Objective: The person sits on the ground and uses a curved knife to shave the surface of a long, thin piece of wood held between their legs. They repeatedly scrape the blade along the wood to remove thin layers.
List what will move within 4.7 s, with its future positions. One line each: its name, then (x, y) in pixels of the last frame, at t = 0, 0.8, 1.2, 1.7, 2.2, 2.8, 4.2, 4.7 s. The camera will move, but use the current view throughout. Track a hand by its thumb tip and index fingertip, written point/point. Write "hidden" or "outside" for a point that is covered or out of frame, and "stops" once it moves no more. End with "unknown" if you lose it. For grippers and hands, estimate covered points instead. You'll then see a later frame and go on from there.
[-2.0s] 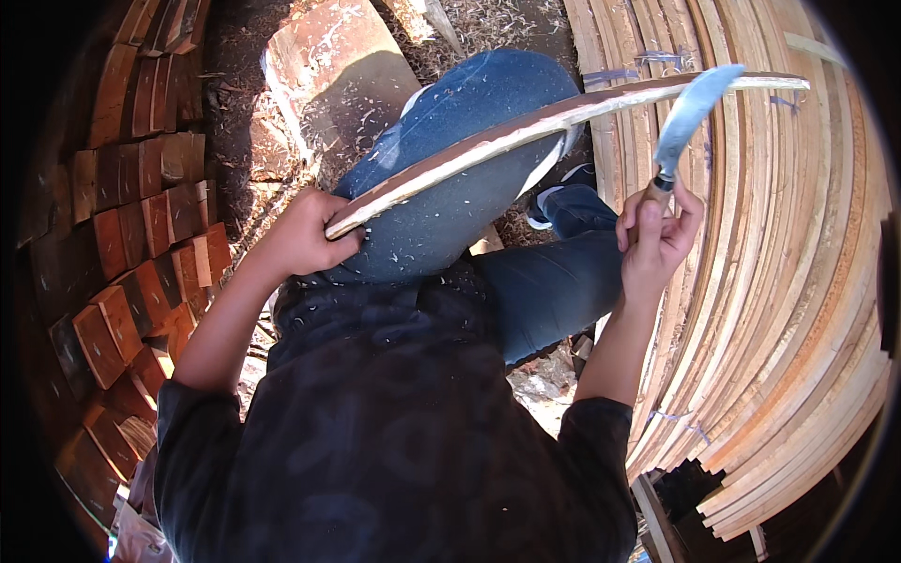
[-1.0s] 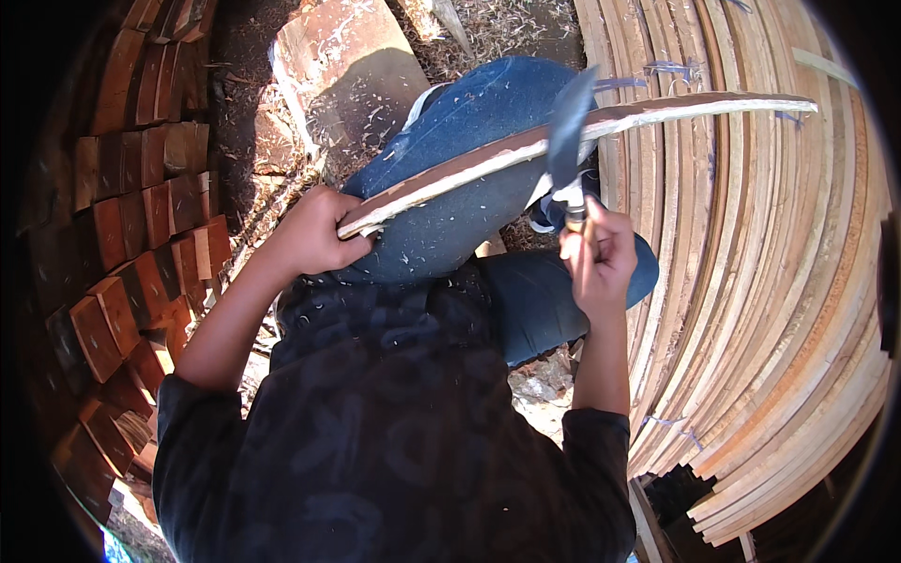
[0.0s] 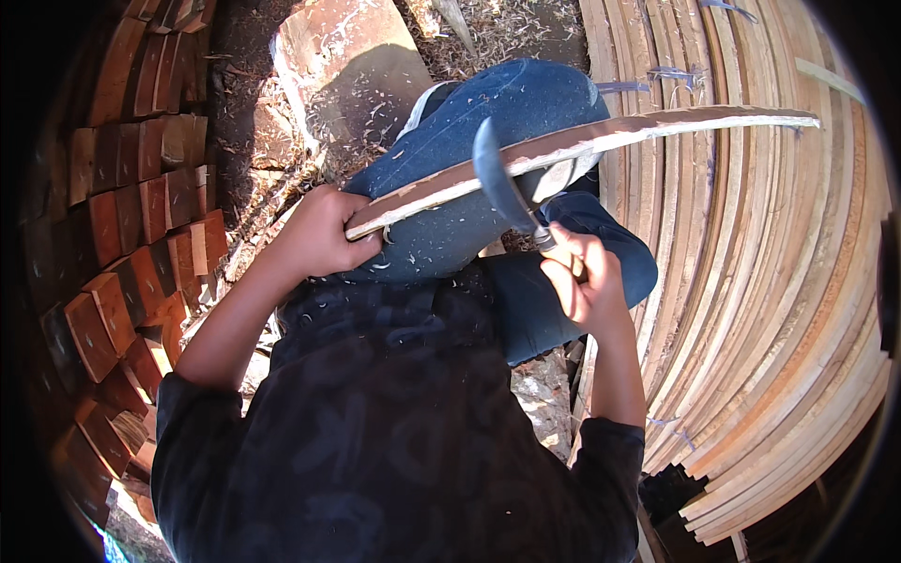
curved knife with wooden handle: (510, 200) (717, 194) (607, 173) (603, 168) (610, 168) (706, 201) (683, 177) (714, 182)
right hand: (561, 252)/(577, 217) (635, 240)/(664, 215) (591, 240)/(616, 210) (604, 240)/(633, 211) (589, 241)/(616, 207) (621, 251)/(649, 225) (615, 238)/(647, 210) (608, 240)/(635, 212)

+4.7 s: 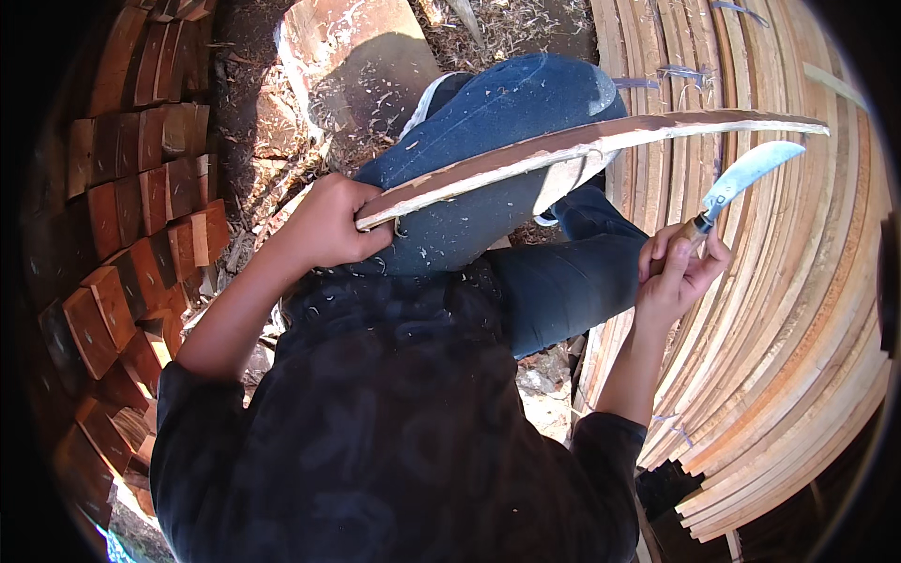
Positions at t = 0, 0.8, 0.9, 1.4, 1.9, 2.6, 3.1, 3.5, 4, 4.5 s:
curved knife with wooden handle: (725, 189) (667, 174) (608, 172) (608, 168) (617, 182) (609, 174) (638, 167) (540, 187) (610, 173) (517, 197)
right hand: (620, 242)/(647, 215) (668, 246)/(695, 225) (620, 245)/(648, 215) (598, 244)/(624, 211) (611, 255)/(637, 225) (615, 249)/(639, 219) (617, 250)/(642, 221) (582, 252)/(599, 219) (617, 248)/(642, 219) (580, 247)/(597, 217)

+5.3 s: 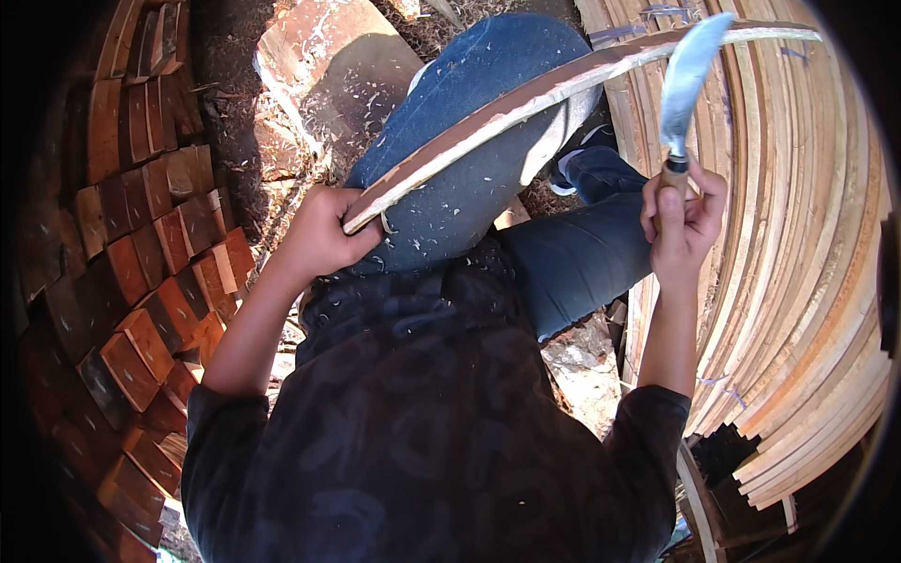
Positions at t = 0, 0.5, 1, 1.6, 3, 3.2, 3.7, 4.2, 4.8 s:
curved knife with wooden handle: (677, 110) (691, 100) (709, 118) (582, 134) (537, 140) (580, 121) (579, 125) (574, 120) (695, 78)
long thin wood strip with brown face: (549, 89) (548, 90) (547, 96) (548, 110) (555, 93) (546, 98) (543, 97) (541, 98) (544, 90)
right hand: (620, 200)/(638, 164) (610, 194)/(629, 157) (651, 204)/(672, 167) (632, 204)/(651, 166) (586, 203)/(600, 161) (619, 192)/(644, 150) (603, 196)/(625, 159) (591, 200)/(606, 159) (653, 160)/(677, 134)

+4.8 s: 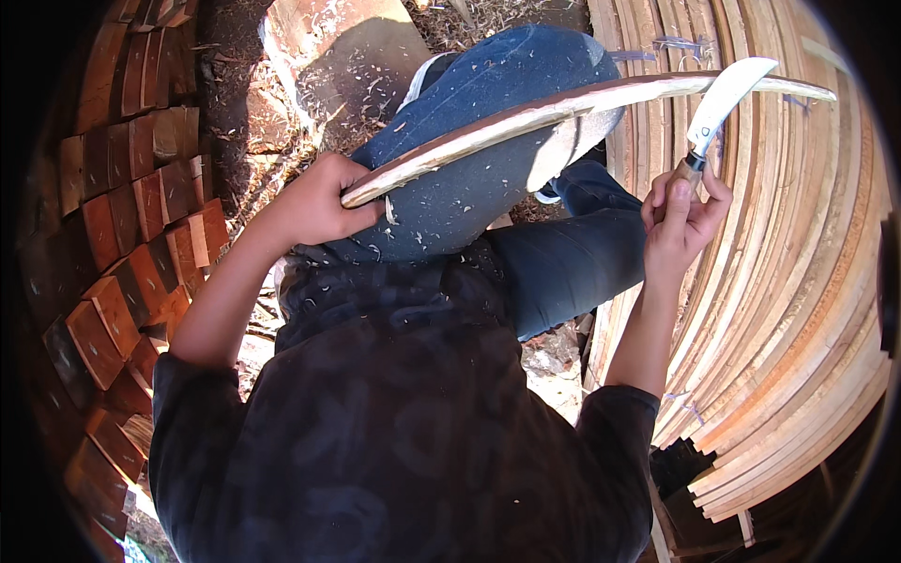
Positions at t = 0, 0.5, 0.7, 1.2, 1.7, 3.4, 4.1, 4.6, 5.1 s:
curved knife with wooden handle: (707, 120) (703, 121) (659, 120) (662, 128) (707, 131) (690, 123) (756, 180) (748, 164) (762, 175)
long thin wood strip with brown face: (560, 107) (561, 104) (563, 107) (560, 113) (561, 110) (560, 112) (568, 123) stops
left hand: (374, 213)/(359, 211) (373, 213)/(345, 209) (372, 215)/(348, 211) (371, 219)/(348, 216) (374, 218)/(350, 214) (378, 213)/(362, 210) (375, 224)/(362, 216) (372, 229)/(355, 217) (366, 235)/(350, 224)
right hand: (656, 188)/(680, 167) (631, 195)/(652, 166) (641, 200)/(661, 173) (700, 192)/(725, 170) (647, 204)/(672, 176) (653, 194)/(668, 177) (642, 233)/(661, 201) (680, 227)/(700, 198) (712, 221)/(740, 198)

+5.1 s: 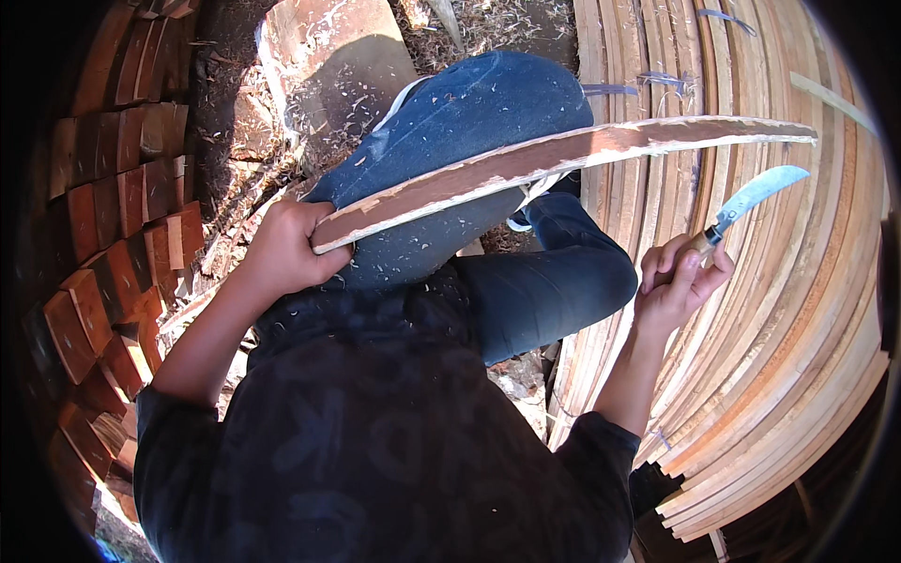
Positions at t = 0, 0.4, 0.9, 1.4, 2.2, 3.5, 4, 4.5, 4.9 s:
curved knife with wooden handle: (734, 210) (695, 190) (744, 196) (721, 186) (629, 177) (755, 207) (736, 209) (675, 190) (623, 205)
right hand: (680, 253)/(710, 231) (657, 250)/(682, 223) (663, 236)/(687, 214) (625, 248)/(648, 223) (622, 246)/(644, 227) (670, 242)/(691, 221) (605, 257)/(629, 230) (607, 256)/(634, 233) (623, 257)/(653, 232)

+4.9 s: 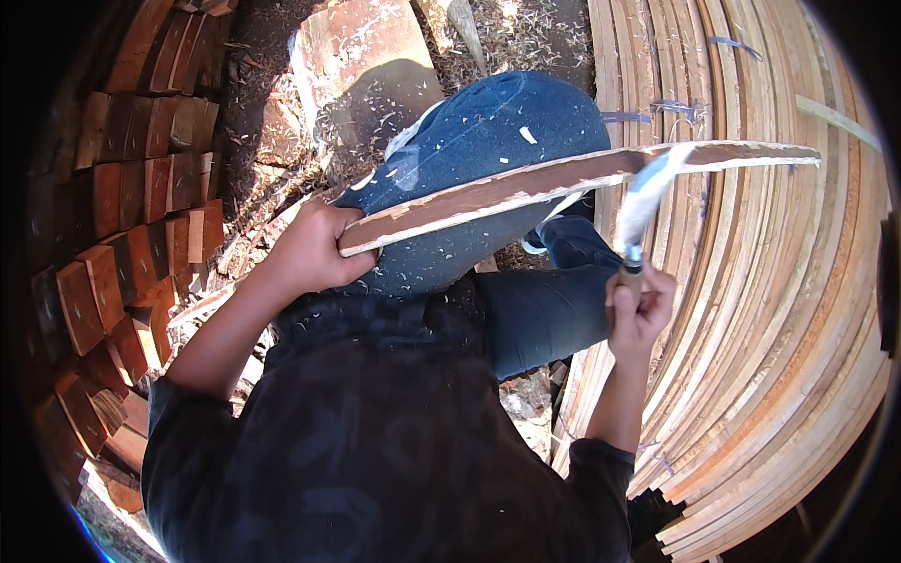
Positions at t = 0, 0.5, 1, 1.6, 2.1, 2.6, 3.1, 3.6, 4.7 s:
curved knife with wooden handle: (635, 218) (664, 206) (689, 209) (588, 198) (512, 208) (545, 209) (642, 148) (647, 135) (682, 133)
long thin wood strip with brown face: (562, 176) (560, 166) (558, 165) (557, 162) (494, 138) (544, 117) (530, 93) (517, 105) (544, 95)
left hand: (365, 252)/(352, 240) (363, 248)/(352, 237) (365, 242)/(353, 231) (365, 240)/(353, 230) (310, 252)/(291, 235) (369, 230)/(355, 219) (380, 205)/(355, 217) (378, 204)/(355, 217) (385, 202)/(360, 212)
right hand: (634, 267)/(663, 244) (602, 278)/(628, 250) (609, 264)/(634, 240) (576, 271)/(597, 242) (507, 272)/(517, 249) (534, 258)/(537, 252) (628, 181)/(640, 209) (633, 162)/(650, 204) (676, 152)/(680, 190)

